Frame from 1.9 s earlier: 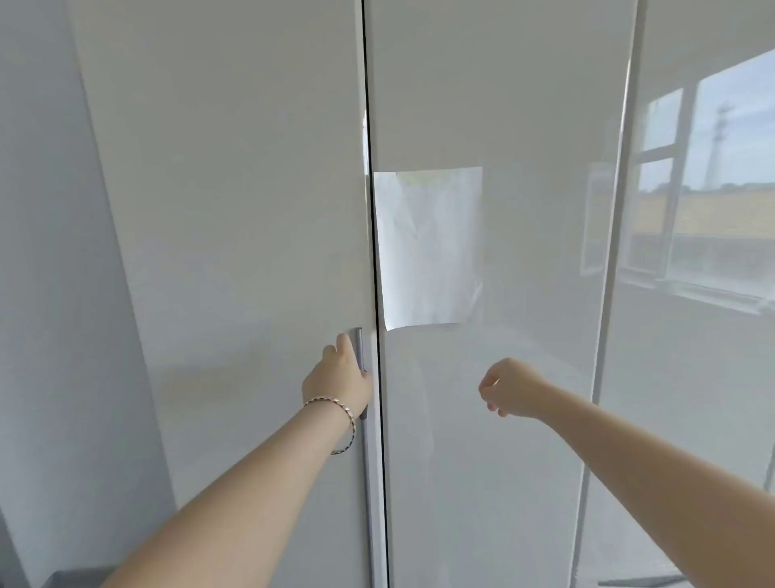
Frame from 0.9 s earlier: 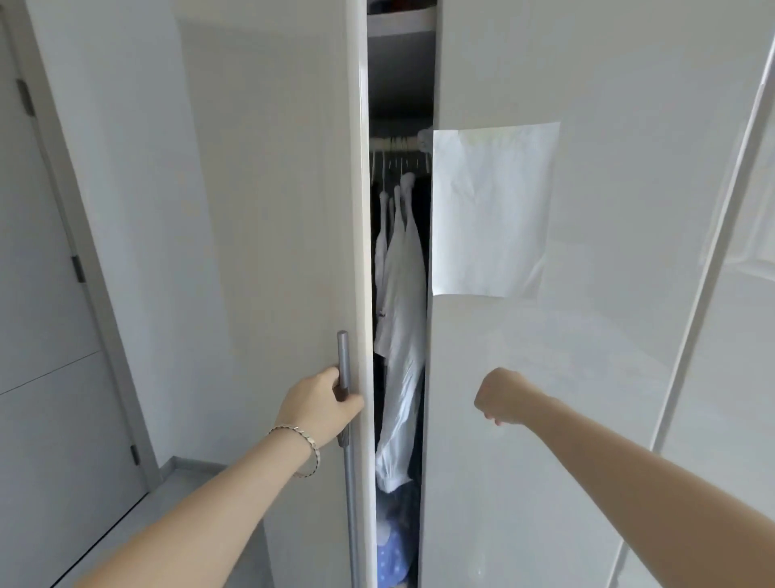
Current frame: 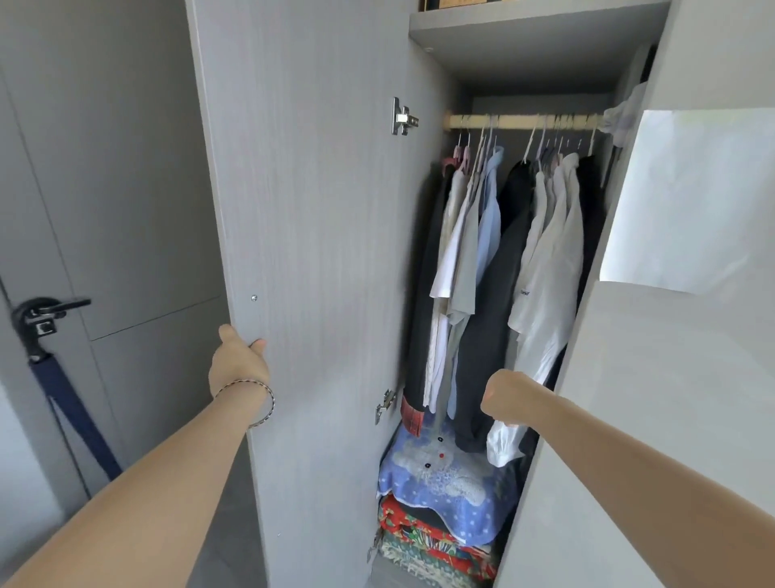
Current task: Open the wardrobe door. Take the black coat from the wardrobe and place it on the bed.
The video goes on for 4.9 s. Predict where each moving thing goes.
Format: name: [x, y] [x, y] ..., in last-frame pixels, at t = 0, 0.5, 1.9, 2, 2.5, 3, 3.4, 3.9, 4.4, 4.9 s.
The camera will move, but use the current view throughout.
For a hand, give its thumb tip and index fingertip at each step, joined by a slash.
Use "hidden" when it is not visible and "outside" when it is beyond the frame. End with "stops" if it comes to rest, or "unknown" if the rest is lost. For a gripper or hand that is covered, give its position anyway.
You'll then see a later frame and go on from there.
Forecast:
glossy wardrobe door: [317, 285] [385, 124] stops
black leather jacket on hanger: [490, 315] [490, 315] [515, 259] [518, 260] [514, 255] [546, 352] [664, 576] hidden hidden hidden
left hand: [252, 340]/[234, 340] [331, 378]/[330, 388] [455, 180]/[449, 188] [454, 177]/[448, 186] [464, 169]/[458, 173] [497, 247]/[489, 254] [615, 380]/[600, 389] outside unknown
right hand: [488, 402]/[492, 405] [453, 384]/[455, 390] [515, 185]/[519, 192] [516, 186]/[521, 191] [519, 157]/[524, 164] [568, 264]/[577, 259] [735, 409]/[768, 438] unknown

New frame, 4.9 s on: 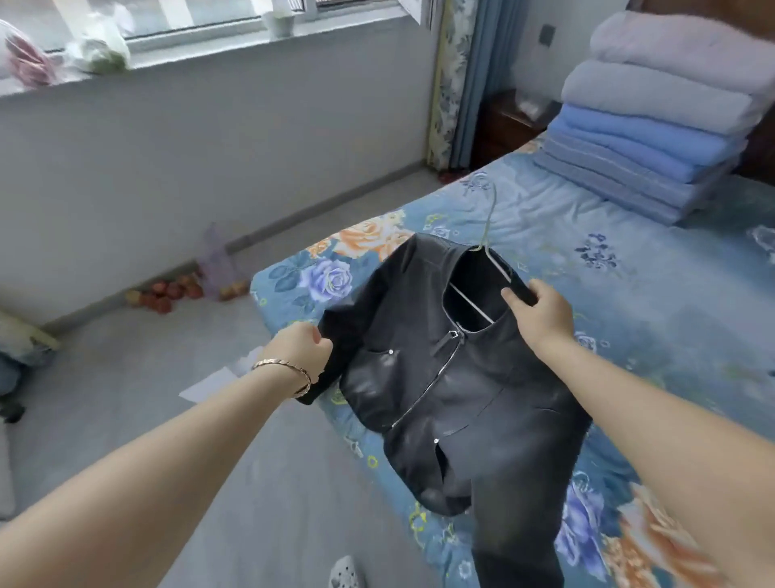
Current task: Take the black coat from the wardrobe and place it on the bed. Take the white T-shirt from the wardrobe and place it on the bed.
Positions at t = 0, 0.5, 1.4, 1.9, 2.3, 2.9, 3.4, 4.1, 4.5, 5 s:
black leather jacket on hanger: [448, 382] [472, 374] [436, 394] stops
left hand: [315, 340]/[316, 353] [403, 308]/[402, 315] [335, 314]/[332, 326] outside unknown
right hand: [505, 286]/[518, 310] [556, 267]/[576, 278] [400, 285]/[402, 293] outside unknown

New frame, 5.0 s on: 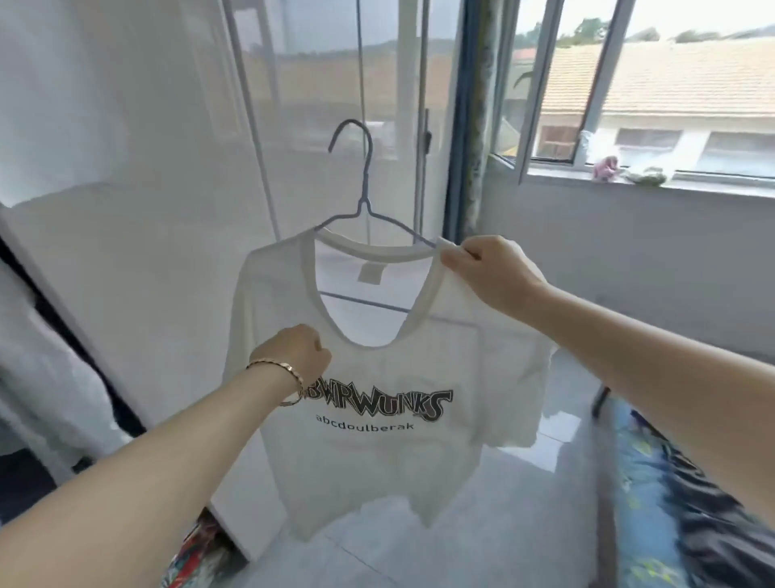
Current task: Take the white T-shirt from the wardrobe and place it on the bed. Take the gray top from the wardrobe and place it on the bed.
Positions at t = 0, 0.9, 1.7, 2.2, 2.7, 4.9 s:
white T-shirt with black lettering: [375, 388] outside outside stops
left hand: [314, 350]/[317, 362] [753, 485]/[756, 496] outside [703, 444]/[704, 451] [393, 338]/[395, 347] outside
right hand: [441, 242]/[483, 272] outside outside outside [457, 317]/[454, 325] outside

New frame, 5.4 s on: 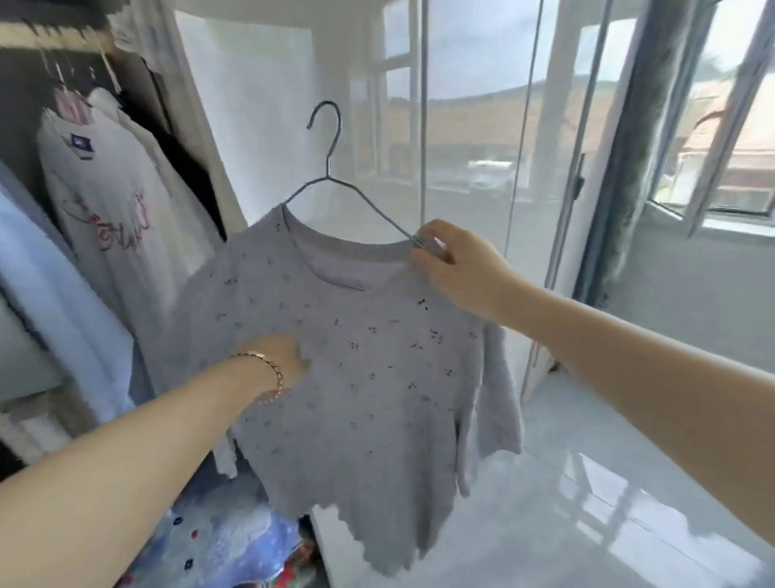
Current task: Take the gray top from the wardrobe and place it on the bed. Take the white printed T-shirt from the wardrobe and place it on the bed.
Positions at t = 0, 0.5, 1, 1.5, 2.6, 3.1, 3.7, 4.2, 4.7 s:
gray speckled top on hanger: [357, 382] outside outside outside outside stops
white T-shirt with red script: [121, 236] [121, 236] [121, 236] [121, 236] [121, 236] [121, 236] [121, 236] [124, 230] [104, 229]
left hand: [301, 357]/[292, 377] [687, 521]/[688, 547] outside outside outside [628, 421]/[622, 432] [153, 270]/[159, 283] [12, 251]/[11, 255] [0, 258]/outside
right hand: [412, 246]/[406, 247] outside unknown

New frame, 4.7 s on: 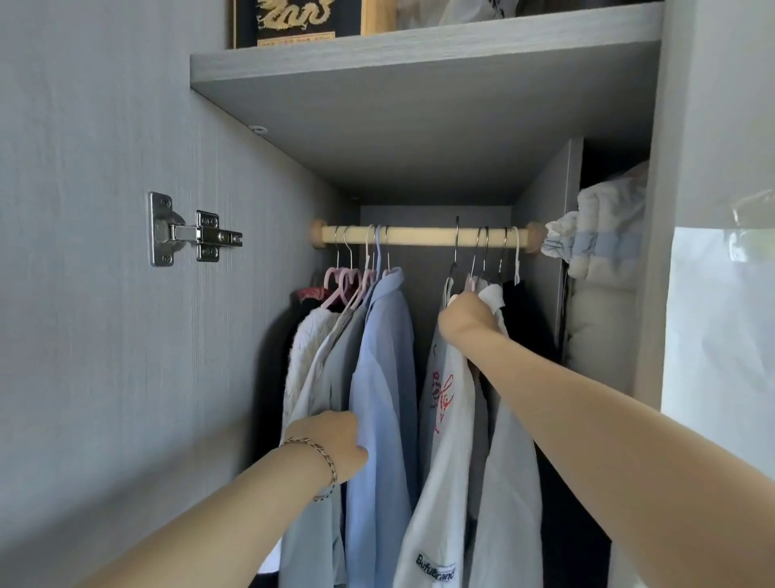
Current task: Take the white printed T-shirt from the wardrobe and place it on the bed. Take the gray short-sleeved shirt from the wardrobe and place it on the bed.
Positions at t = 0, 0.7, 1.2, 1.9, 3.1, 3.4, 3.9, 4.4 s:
white T-shirt with red script: [444, 449] outside hidden hidden hidden hidden hidden hidden
left hand: [356, 437]/[345, 446] [393, 539]/[381, 553] unknown
right hand: [452, 310]/[452, 312] [550, 452]/[533, 428] unknown

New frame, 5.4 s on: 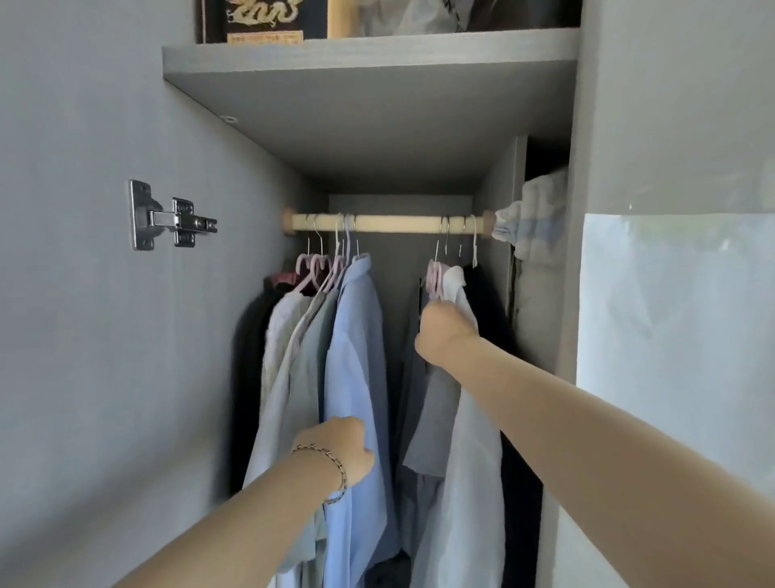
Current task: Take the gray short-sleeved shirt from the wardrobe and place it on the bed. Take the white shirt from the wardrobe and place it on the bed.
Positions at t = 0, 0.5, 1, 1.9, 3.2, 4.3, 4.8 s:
gray short-sleeved shirt on pink hanger: [430, 418] [427, 407] [421, 459] hidden hidden hidden hidden
left hand: [360, 442]/[356, 452] [336, 430]/[335, 437] [351, 460]/[342, 470] unknown
right hand: [428, 321]/[430, 323] [436, 307]/[437, 309] [444, 338]/[439, 333] unknown

